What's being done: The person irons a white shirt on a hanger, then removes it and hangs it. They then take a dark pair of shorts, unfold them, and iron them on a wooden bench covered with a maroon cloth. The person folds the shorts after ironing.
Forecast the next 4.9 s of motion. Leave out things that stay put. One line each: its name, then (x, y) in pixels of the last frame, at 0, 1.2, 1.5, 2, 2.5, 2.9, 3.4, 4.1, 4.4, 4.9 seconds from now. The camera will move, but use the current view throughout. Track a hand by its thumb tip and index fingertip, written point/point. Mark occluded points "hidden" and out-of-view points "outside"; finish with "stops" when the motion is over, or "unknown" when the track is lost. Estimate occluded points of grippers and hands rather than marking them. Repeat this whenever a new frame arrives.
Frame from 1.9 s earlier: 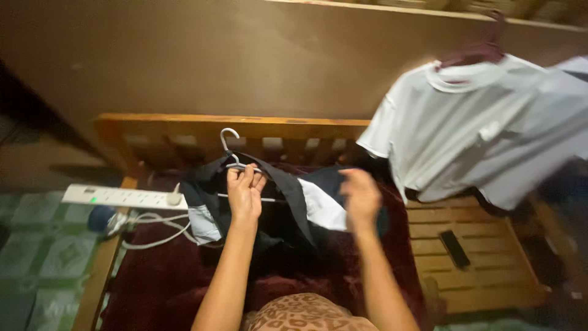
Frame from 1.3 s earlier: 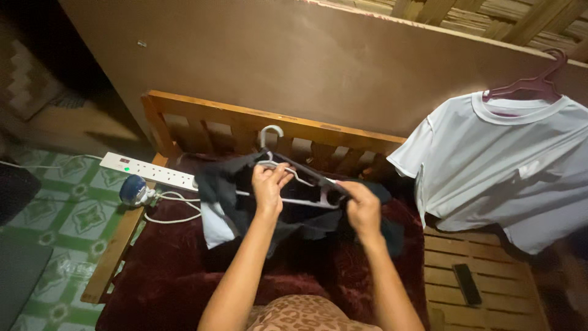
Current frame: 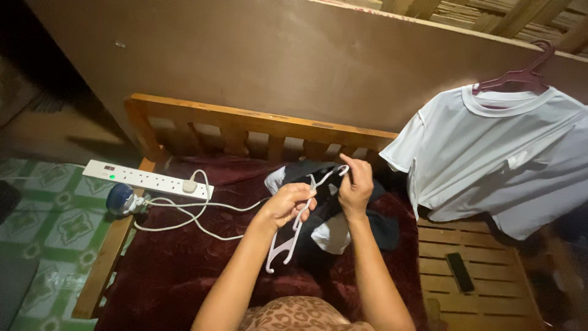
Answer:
dark shorts with white pockets: (323, 210) (320, 202) (327, 208) (334, 213) (334, 213) (334, 213) (330, 212) (314, 205) (351, 215) (323, 222)
white plastic hanger: (299, 210) (287, 210) (312, 213) (370, 228) (440, 262) (426, 265) (433, 272) stops
left hand: (312, 192)/(310, 198) (294, 198)/(293, 205) (296, 222)/(295, 224) (322, 199)/(323, 190) (306, 198)/(314, 201) (283, 201)/(291, 205) (271, 217)/(277, 217) (308, 211)/(295, 185) (301, 186)/(304, 175) (343, 186)/(352, 191)
right hand: (347, 170)/(346, 155) (363, 158)/(364, 156) (335, 181)/(338, 169) (374, 253)/(366, 251) (435, 273)/(424, 267) (423, 262)/(401, 258) (300, 248)/(308, 241) (338, 208)/(329, 199) (418, 210)/(418, 175) (318, 222)/(308, 219)

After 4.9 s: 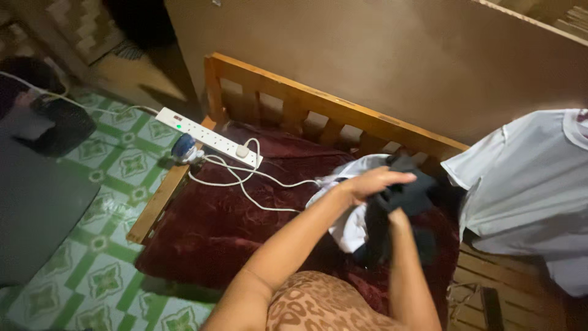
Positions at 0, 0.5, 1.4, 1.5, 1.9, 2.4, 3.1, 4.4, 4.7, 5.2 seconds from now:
dark shorts with white pockets: (386, 207) (387, 179) (386, 193) (383, 187) (373, 216) (391, 197) (353, 198) (354, 213) (356, 195) (374, 204)
left hand: (410, 178)/(416, 187) (373, 158)/(377, 129) (401, 194)/(405, 185) (414, 229)/(424, 220) (385, 176)/(388, 178) (265, 105)/(272, 106) (362, 127)/(365, 137) (367, 148)/(378, 151) (329, 140)/(323, 125) (362, 162)/(361, 165)
right hand: (364, 213)/(354, 207) (390, 166)/(388, 153) (375, 185)/(378, 179) (381, 200)/(386, 196) (420, 214)/(429, 212) (544, 245)/(565, 248) (352, 164)/(349, 150) (348, 188)/(345, 189) (394, 160)/(386, 160) (411, 142)/(421, 160)

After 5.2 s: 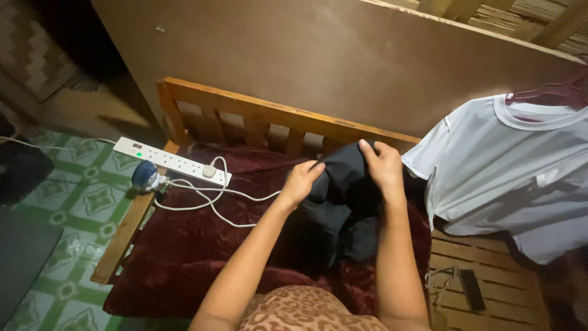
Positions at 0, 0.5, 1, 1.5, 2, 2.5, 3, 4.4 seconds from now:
dark shorts with white pockets: (333, 207) (324, 215) (313, 206) (321, 231) (311, 239) (291, 242) (296, 247) (293, 232)
left hand: (322, 167)/(323, 170) (336, 157)/(351, 161) (289, 161)/(283, 165) (343, 176)/(343, 162) (333, 191)/(337, 183) (347, 228)/(346, 223) (355, 261)/(355, 254) (252, 214)/(248, 222)
right hand: (363, 142)/(376, 157) (307, 200)/(304, 201) (368, 166)/(372, 169) (342, 169)/(341, 169) (341, 195)/(335, 196) (323, 212)/(321, 214) (315, 244)/(314, 245) (360, 243)/(358, 239)

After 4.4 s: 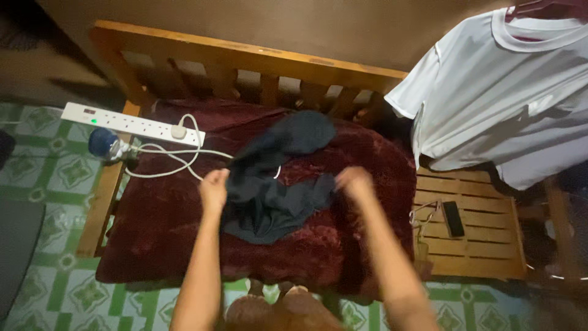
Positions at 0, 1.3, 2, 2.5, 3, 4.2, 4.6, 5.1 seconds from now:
dark shorts with white pockets: (271, 184) (346, 99) (293, 176) (317, 162) (317, 159) (309, 153) (315, 153) (319, 133)
left hand: (224, 171)/(222, 180) (277, 120)/(281, 95) (296, 103)/(299, 86) (269, 134)/(268, 130) (224, 62)/(227, 64) (329, 54)/(333, 26) (309, 124)/(309, 118) (281, 129)/(264, 82)
right hand: (340, 187)/(338, 184) (415, 48)/(366, 39) (297, 121)/(300, 92) (393, 60)/(389, 61) (429, 90)/(427, 85) (365, 25)/(354, 38) (387, 9)/(379, 25) (423, 29)/(396, 42)

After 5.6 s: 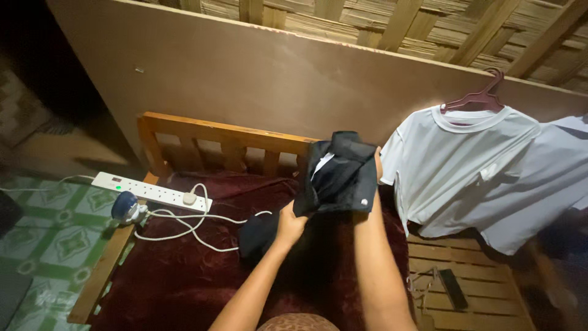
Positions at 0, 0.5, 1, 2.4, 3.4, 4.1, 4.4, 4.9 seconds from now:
dark shorts with white pockets: (317, 207) (294, 240) (288, 245) (253, 315) outside outside outside outside
left hand: (310, 214)/(308, 199) (309, 217)/(297, 222) (301, 222)/(292, 226) (268, 291)/(252, 296) outside outside outside outside
right hand: (377, 147)/(364, 147) (319, 205)/(318, 195) (307, 213)/(308, 204) (268, 296)/(270, 279) outside outside outside outside/(309, 327)

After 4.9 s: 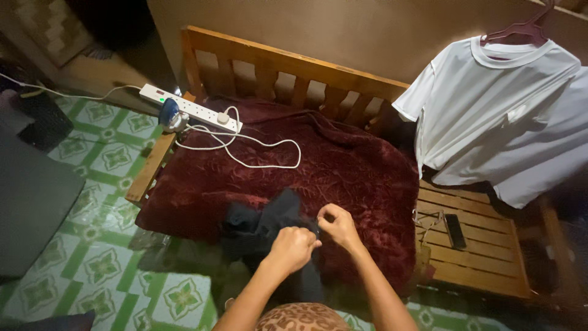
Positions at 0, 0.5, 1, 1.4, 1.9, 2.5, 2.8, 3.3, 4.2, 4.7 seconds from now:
dark shorts with white pockets: (276, 239) (303, 238) (316, 180) (346, 158) (378, 232) (303, 219) (305, 213) (289, 211) (308, 182) (294, 184)
left hand: (320, 244)/(308, 246) (319, 215)/(302, 220) (350, 212)/(338, 181) (338, 208)/(341, 186) (228, 200)/(240, 190) (255, 220)/(255, 222) (238, 206)/(241, 207) (210, 207)/(202, 210) (272, 157)/(269, 152) (251, 178)/(245, 177)
right hand: (321, 219)/(322, 216) (343, 197)/(344, 197) (321, 179)/(316, 180) (332, 161)/(327, 160) (452, 118)/(446, 115) (353, 240)/(353, 241) (369, 227)/(367, 227) (373, 231)/(372, 232) (351, 162)/(358, 160) (276, 164)/(276, 156)

